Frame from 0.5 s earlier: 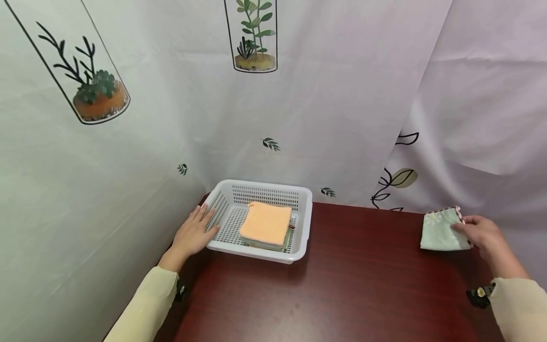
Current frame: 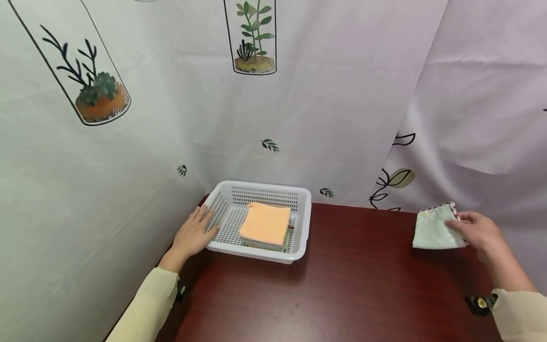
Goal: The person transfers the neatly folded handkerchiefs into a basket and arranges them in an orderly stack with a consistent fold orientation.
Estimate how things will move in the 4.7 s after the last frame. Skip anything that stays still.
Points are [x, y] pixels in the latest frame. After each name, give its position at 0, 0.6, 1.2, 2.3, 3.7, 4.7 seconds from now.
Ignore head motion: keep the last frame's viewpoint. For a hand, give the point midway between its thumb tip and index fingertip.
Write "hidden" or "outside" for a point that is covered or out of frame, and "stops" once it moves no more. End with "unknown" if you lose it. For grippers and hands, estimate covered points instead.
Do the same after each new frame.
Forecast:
folded mint green handkerchief: [438, 228] [422, 224] [410, 223] [387, 220] [349, 220] [320, 216]
right hand: [455, 219] [433, 217] [419, 216] [395, 211] [357, 211] [328, 208]

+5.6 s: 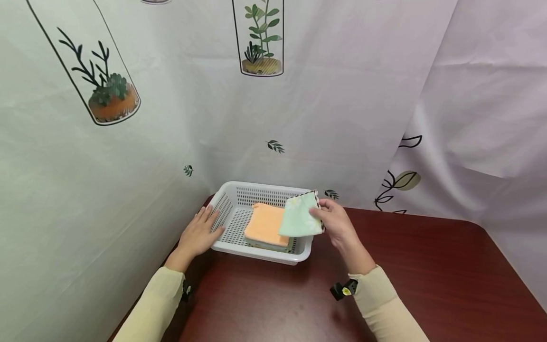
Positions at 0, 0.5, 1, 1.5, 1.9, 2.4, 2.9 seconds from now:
folded mint green handkerchief: [301, 216] [287, 215] [276, 215] [269, 215] [266, 217] [268, 221] hidden
right hand: [307, 209] [293, 208] [281, 209] [274, 209] [271, 210] [277, 213] unknown

